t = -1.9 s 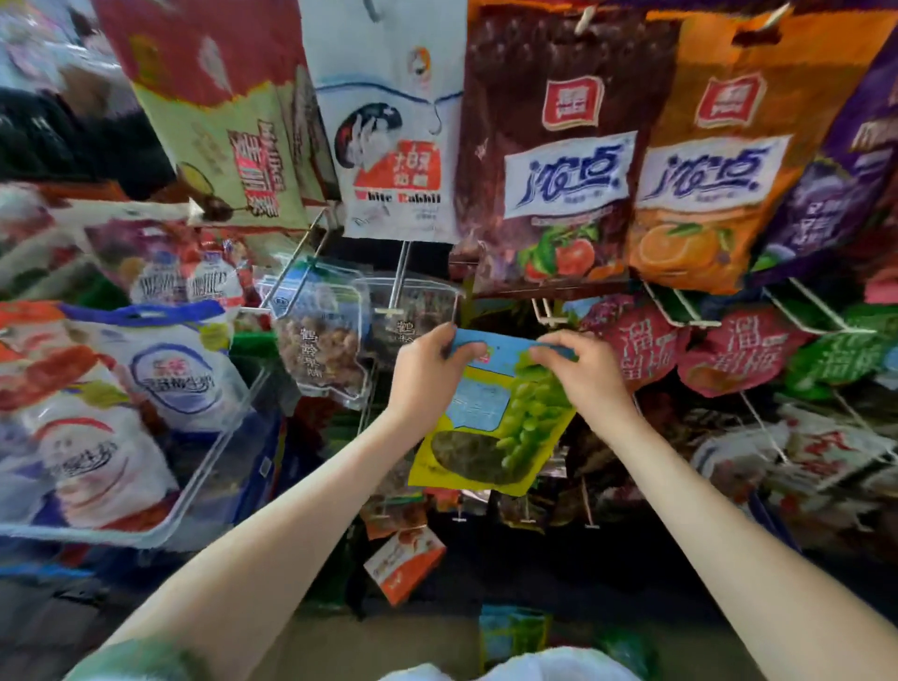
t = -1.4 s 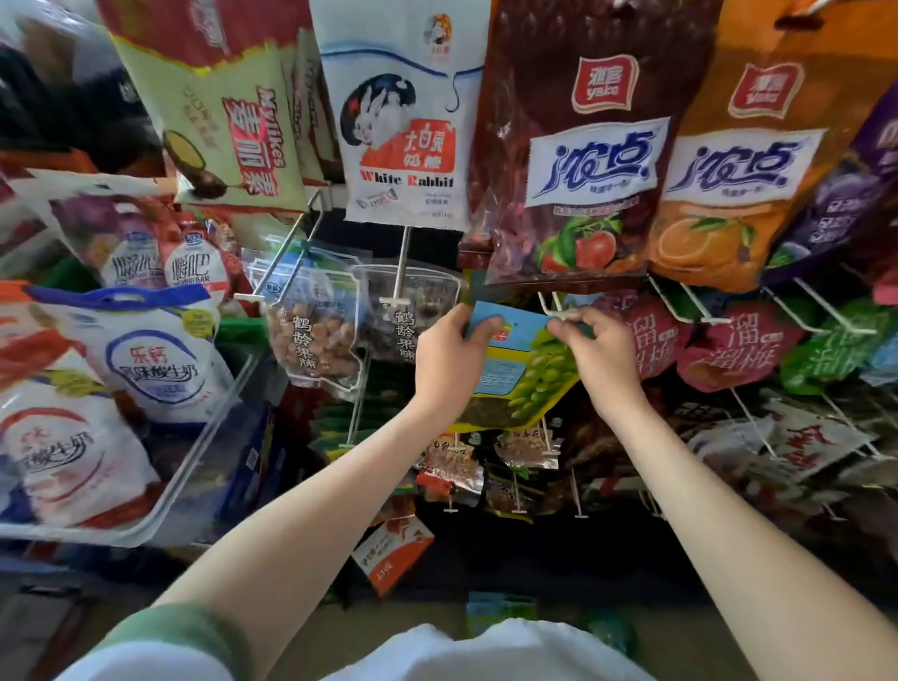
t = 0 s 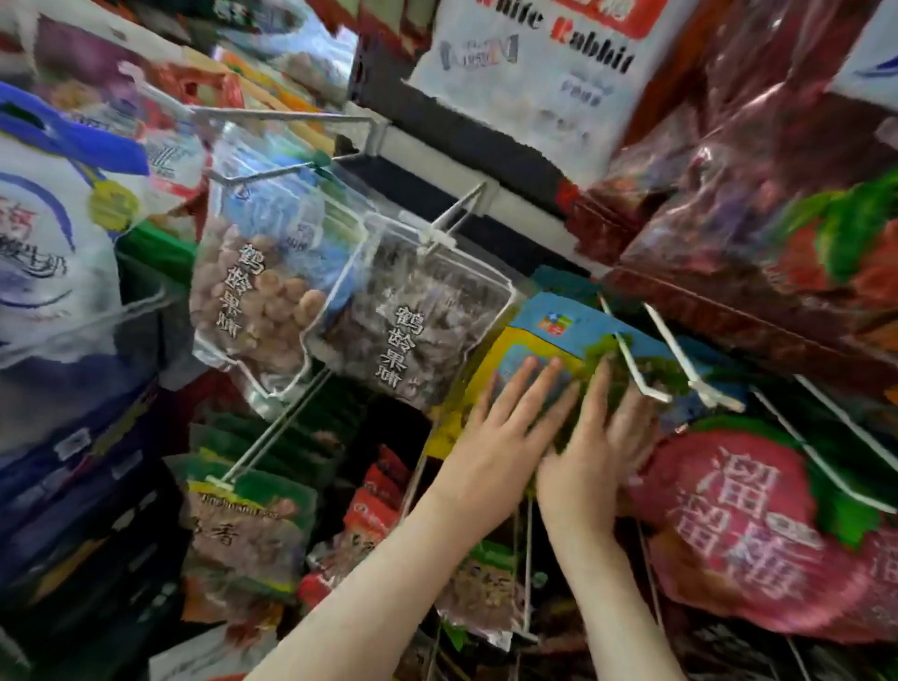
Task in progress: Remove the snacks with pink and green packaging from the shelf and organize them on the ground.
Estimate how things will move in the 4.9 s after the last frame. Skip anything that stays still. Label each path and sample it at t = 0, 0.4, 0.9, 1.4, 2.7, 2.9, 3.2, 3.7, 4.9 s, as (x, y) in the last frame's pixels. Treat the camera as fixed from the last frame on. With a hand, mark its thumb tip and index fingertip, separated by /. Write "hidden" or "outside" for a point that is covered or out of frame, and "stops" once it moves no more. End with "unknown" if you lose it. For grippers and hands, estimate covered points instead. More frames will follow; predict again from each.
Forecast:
yellow and blue raisin bag: (540, 368) (552, 345) (554, 353) (549, 376) stops
left hand: (537, 441)/(565, 384) (482, 423)/(477, 345) (487, 436)/(478, 361) (481, 519)/(487, 439) outside outside outside outside outside/(413, 583)
right hand: (558, 417)/(607, 363) (497, 395)/(573, 348) (499, 416)/(578, 371) (471, 545)/(528, 482) outside outside outside outside outside

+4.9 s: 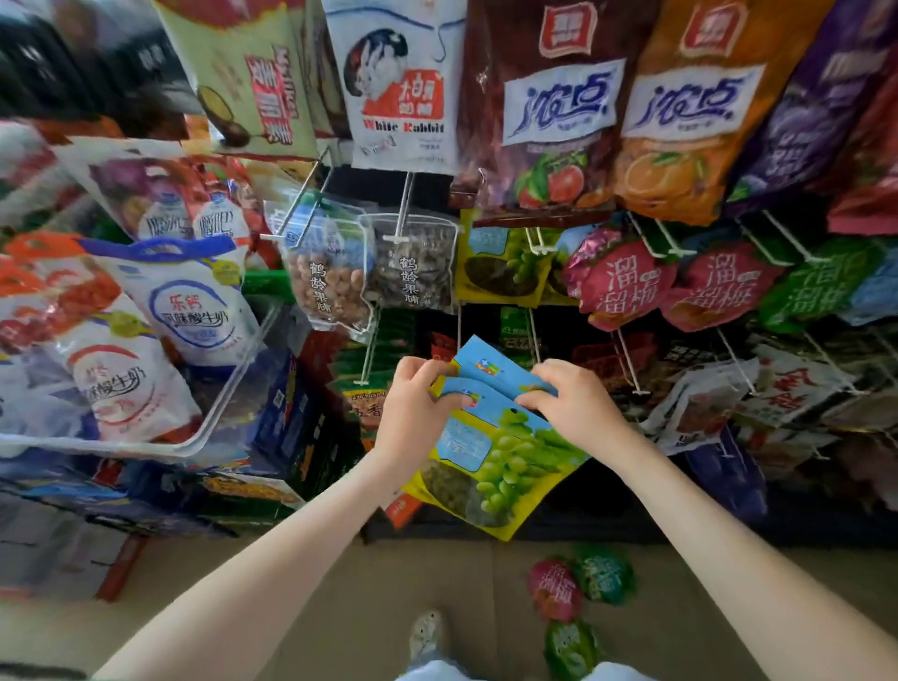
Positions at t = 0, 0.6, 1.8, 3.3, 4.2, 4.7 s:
yellow and blue raisin bag: (487, 461) (451, 411) (482, 345) (466, 355) (496, 330) (516, 320)
yellow and blue raisin bag: (508, 400) (486, 335) (521, 273) (537, 299) (513, 263) (529, 240)
left hand: (471, 397)/(454, 371) (443, 358)/(416, 354) (475, 285)/(449, 286) (458, 310)/(447, 309) (486, 287)/(481, 277) (503, 262)/(499, 256)
right hand: (517, 391)/(535, 398) (519, 326)/(519, 324) (548, 256)/(540, 245) (539, 265)/(545, 262) (545, 255)/(553, 246) (558, 256)/(555, 265)

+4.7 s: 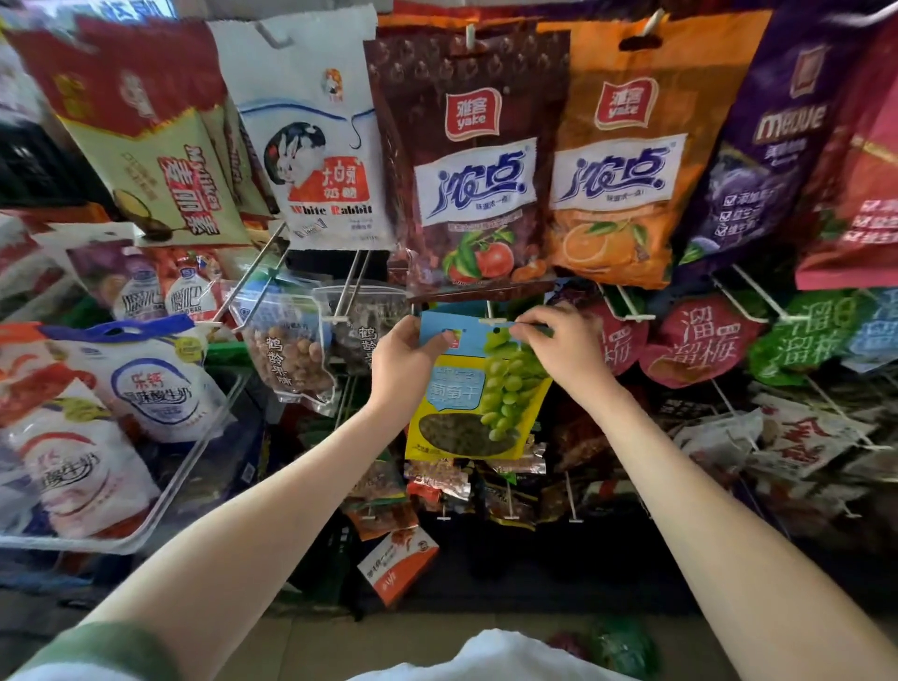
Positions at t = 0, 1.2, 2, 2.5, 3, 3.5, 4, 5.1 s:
yellow and blue raisin bag: (477, 389) (478, 385) (480, 319) (484, 338) stops
clear bag of round dried fruit: (288, 351) (288, 351) (288, 351) (288, 351) (288, 351) (285, 374) (275, 398) (236, 427)
blue plum snack pouch: hidden hidden hidden hidden hidden (233, 300) (233, 300) (262, 340)
left hand: (452, 333)/(446, 327) (445, 324)/(423, 321) (463, 365)/(465, 315) (345, 385)/(334, 325) (276, 399)/(285, 343) (229, 380)/(216, 337) (214, 360)/(207, 317) (169, 400)/(180, 394)
right hand: (511, 323)/(510, 332) (505, 311)/(517, 305) (476, 349)/(487, 295) (377, 355)/(387, 299) (303, 325)/(348, 302) (290, 325)/(274, 328) (272, 345)/(257, 353) (285, 317)/(280, 307)

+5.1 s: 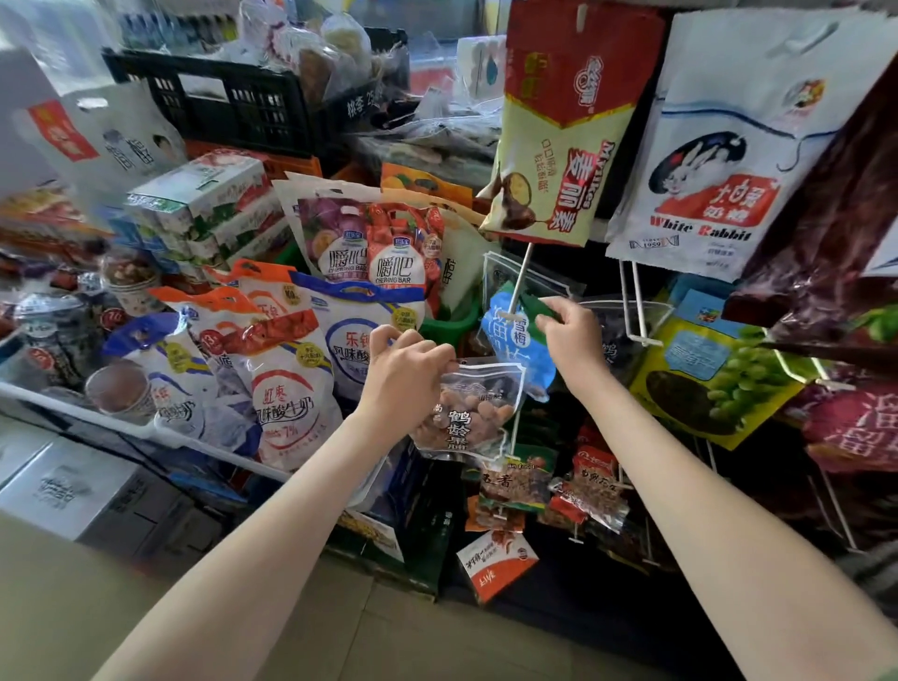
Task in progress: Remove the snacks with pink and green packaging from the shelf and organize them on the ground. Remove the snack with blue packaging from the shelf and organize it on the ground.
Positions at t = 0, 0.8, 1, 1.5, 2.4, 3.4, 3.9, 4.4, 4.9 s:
clear bag of round dried fruit: (467, 414) (503, 409) (498, 388) (493, 384) (508, 347) (510, 339) stops
blue plum snack pouch: (519, 337) (605, 403) (633, 442) (545, 415) (529, 383) (563, 413) (809, 660) outside outside
left hand: (429, 377)/(441, 374) (479, 340)/(488, 361) (475, 325)/(489, 337) (481, 317)/(500, 320) (485, 363)/(505, 317) (538, 417)/(542, 396) (801, 616)/(776, 607) outside outside
right hand: (540, 318)/(532, 305) (635, 374)/(619, 375) (647, 389)/(630, 387) (556, 366)/(511, 322) (540, 358)/(525, 327) (598, 400)/(580, 388) (821, 626)/(805, 607) outside outside

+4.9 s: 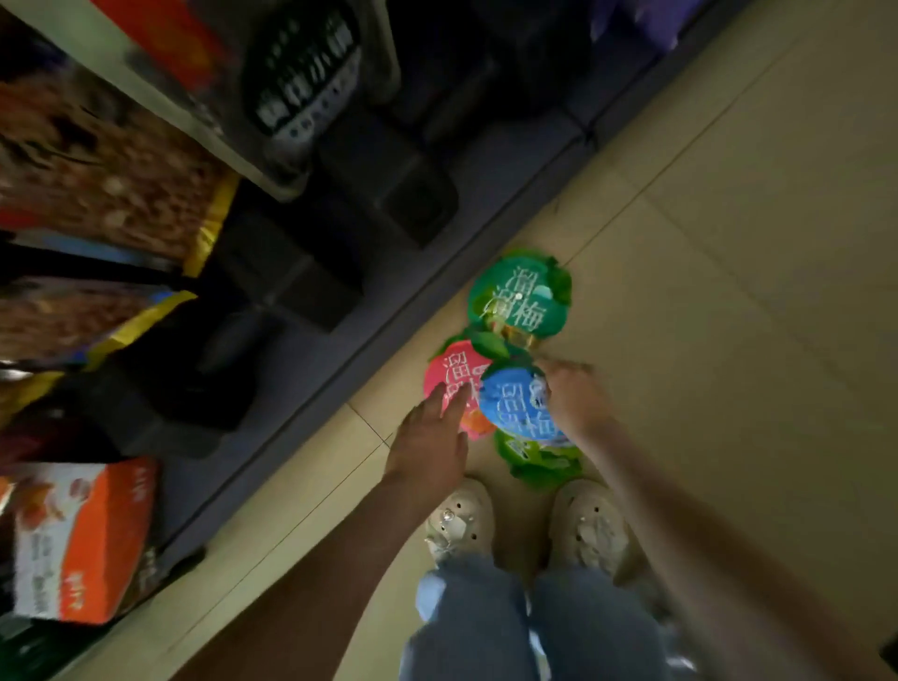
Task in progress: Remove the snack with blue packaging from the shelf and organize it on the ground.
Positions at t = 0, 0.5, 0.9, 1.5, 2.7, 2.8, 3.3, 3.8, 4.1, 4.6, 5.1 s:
blue plum snack pouch: (522, 403) (509, 419) stops
left hand: (463, 424)/(464, 371) (477, 459)/(441, 332) unknown
right hand: (545, 383)/(535, 355) (566, 478)/(575, 334) unknown

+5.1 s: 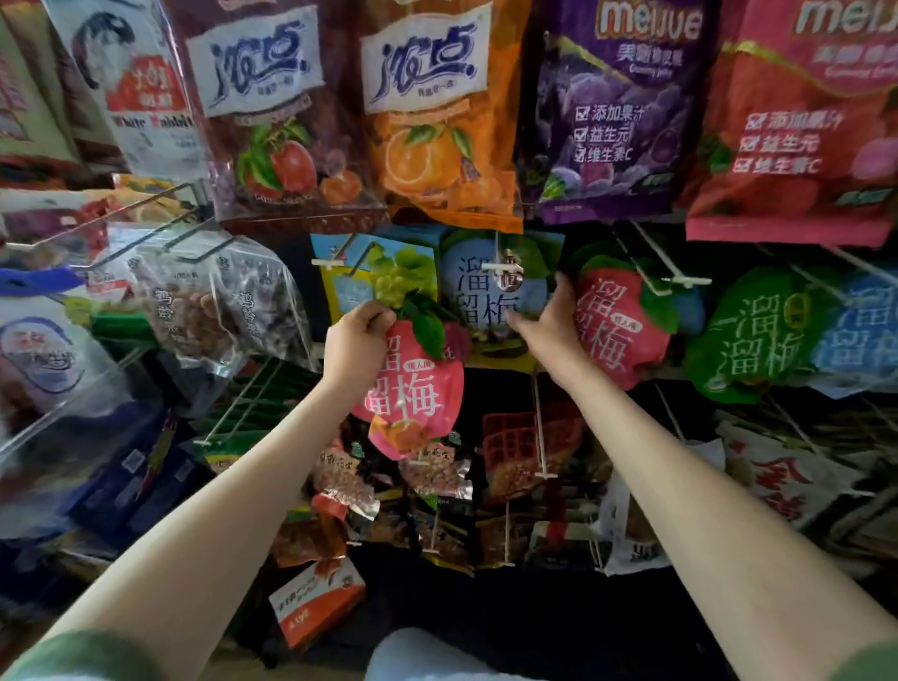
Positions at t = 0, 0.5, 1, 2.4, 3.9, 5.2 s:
pink plum snack pouch: (411, 382) (429, 402) (439, 412) (384, 651) outside hidden
magenta plum snack pouch: (452, 351) (484, 379) (510, 384) hidden outside hidden
pale blue plum snack pouch: (491, 285) (505, 303) (509, 300) (364, 536) hidden hidden
left hand: (384, 311)/(395, 316) (432, 317)/(440, 323) (440, 314)/(451, 323) (360, 573)/(370, 585) (384, 658)/(390, 629) (422, 363)/(442, 288)
right hand: (504, 306)/(555, 270) (548, 299)/(539, 301) (538, 336)/(522, 338) (395, 580)/(390, 524) (391, 650)/(381, 611) (512, 296)/(539, 289)

